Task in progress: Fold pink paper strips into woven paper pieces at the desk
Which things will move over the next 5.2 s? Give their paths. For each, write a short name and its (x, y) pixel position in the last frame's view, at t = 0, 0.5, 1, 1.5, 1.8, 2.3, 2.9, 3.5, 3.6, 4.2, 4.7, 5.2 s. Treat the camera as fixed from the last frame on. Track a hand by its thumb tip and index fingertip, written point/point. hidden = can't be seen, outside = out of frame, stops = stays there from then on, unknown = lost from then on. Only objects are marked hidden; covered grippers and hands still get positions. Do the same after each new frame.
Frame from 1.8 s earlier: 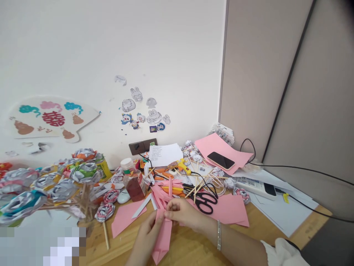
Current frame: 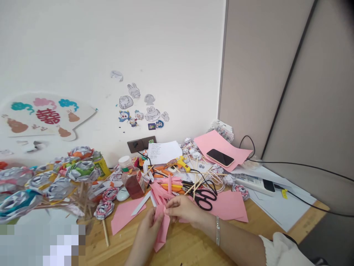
pink paper sheet with folded corners: (162, 228) (162, 230) (163, 232) (161, 230) (164, 231) (163, 230) (166, 228) (170, 231) (170, 231) (169, 231) (166, 233) (166, 235)
right hand: (164, 212)/(165, 213) (165, 213)/(167, 212) (166, 209)/(168, 214) (166, 211)/(162, 207) (166, 209)/(165, 207) (165, 210)/(167, 212) (168, 211)/(168, 211) (167, 209)/(165, 212) (167, 209)/(165, 212) (167, 208)/(166, 211) (165, 214)/(164, 209) (165, 213)/(166, 212)

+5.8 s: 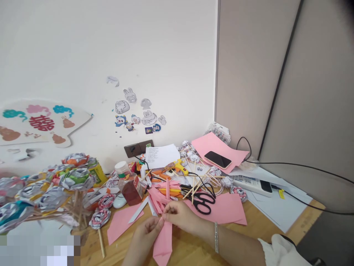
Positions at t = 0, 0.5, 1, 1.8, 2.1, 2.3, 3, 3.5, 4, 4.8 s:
pink paper sheet with folded corners: (164, 241) (166, 240) (164, 237) (165, 237) (167, 236) (167, 234) (160, 212) (160, 212) (160, 216) (164, 222)
left hand: (166, 218)/(160, 232) (166, 219)/(163, 233) (165, 217)/(164, 226) (163, 217)/(162, 227) (163, 217)/(159, 230) (163, 218)/(161, 228) (154, 212)/(154, 209) (151, 212)/(151, 208) (154, 212)/(153, 215) (161, 216)/(159, 221)
right hand: (165, 219)/(164, 219) (165, 218)/(165, 219) (164, 217)/(163, 219) (165, 221)/(165, 225) (166, 219)/(166, 223) (166, 217)/(165, 222) (167, 206)/(165, 205) (168, 204)/(165, 202) (170, 205)/(164, 202) (165, 214)/(164, 214)

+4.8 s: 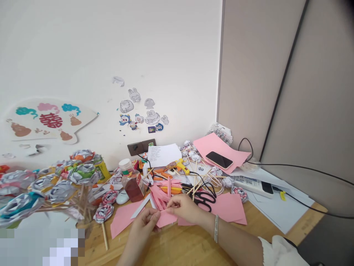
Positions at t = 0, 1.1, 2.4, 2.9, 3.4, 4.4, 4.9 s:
pink paper sheet with folded corners: (165, 219) (163, 220) (159, 208) (161, 208) (161, 207) (160, 213) (162, 214)
left hand: (163, 212)/(161, 217) (159, 216)/(153, 225) (160, 210)/(159, 212) (155, 209)/(154, 206) (156, 210)/(156, 209) (154, 209)/(156, 210) (162, 212)/(161, 211)
right hand: (166, 211)/(166, 211) (172, 208)/(167, 202) (166, 213)/(166, 215) (169, 205)/(167, 204) (169, 201)/(166, 201) (168, 207)/(162, 208) (164, 212)/(163, 211)

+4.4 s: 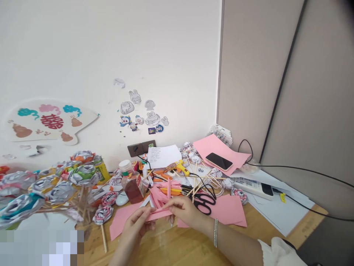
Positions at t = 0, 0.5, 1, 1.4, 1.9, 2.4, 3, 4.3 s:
left hand: (154, 210)/(155, 212) (161, 214)/(161, 213) (161, 213)/(161, 217) (161, 213)/(160, 219) (160, 213)/(158, 219) (161, 213)/(159, 217) (161, 215)/(161, 215) (155, 210)/(153, 218)
right hand: (168, 208)/(162, 209) (163, 213)/(162, 213) (164, 215)/(163, 213) (165, 214)/(162, 213) (167, 213)/(163, 210) (167, 215)/(164, 214) (166, 216)/(164, 213) (161, 221)/(164, 228)

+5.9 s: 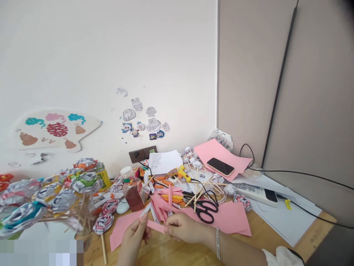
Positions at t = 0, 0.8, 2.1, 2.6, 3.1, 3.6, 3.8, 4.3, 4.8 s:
pink paper sheet with folded corners: (157, 226) (171, 214) hidden hidden hidden hidden hidden hidden hidden
pink paper strip: hidden hidden hidden (130, 222) (143, 223) (160, 225) (163, 237) (159, 246) (167, 231)
folded white paper strip: (146, 211) (146, 211) (146, 211) (146, 211) (142, 212) (139, 214) stops
right hand: (165, 229)/(170, 237) (176, 217)/(180, 213) (175, 216)/(172, 214) (175, 214)/(175, 218) (176, 216)/(176, 220) (165, 222)/(162, 223) (165, 225)/(162, 217) (164, 241)/(158, 222) (165, 221)/(166, 220)

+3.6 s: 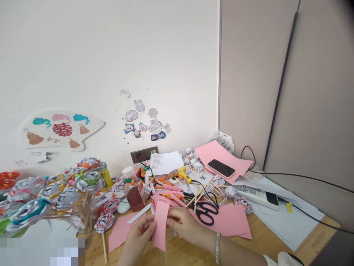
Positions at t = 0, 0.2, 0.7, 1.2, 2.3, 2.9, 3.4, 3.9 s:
pink paper strip: (160, 225) (164, 237) (159, 246) (167, 232) (169, 235) (170, 234) (171, 229) (171, 232)
left hand: (159, 220)/(160, 221) (166, 226)/(164, 229) (166, 227)/(165, 233) (167, 224)/(168, 235) (173, 231)/(171, 238) (176, 234)/(172, 241) (178, 237)/(174, 242) (178, 234)/(177, 239)
right hand: (165, 222)/(163, 223) (165, 225)/(162, 217) (164, 241)/(159, 222) (166, 221)/(166, 220) (168, 215)/(168, 220) (168, 214)/(171, 218) (170, 210)/(173, 215) (170, 211)/(172, 215)

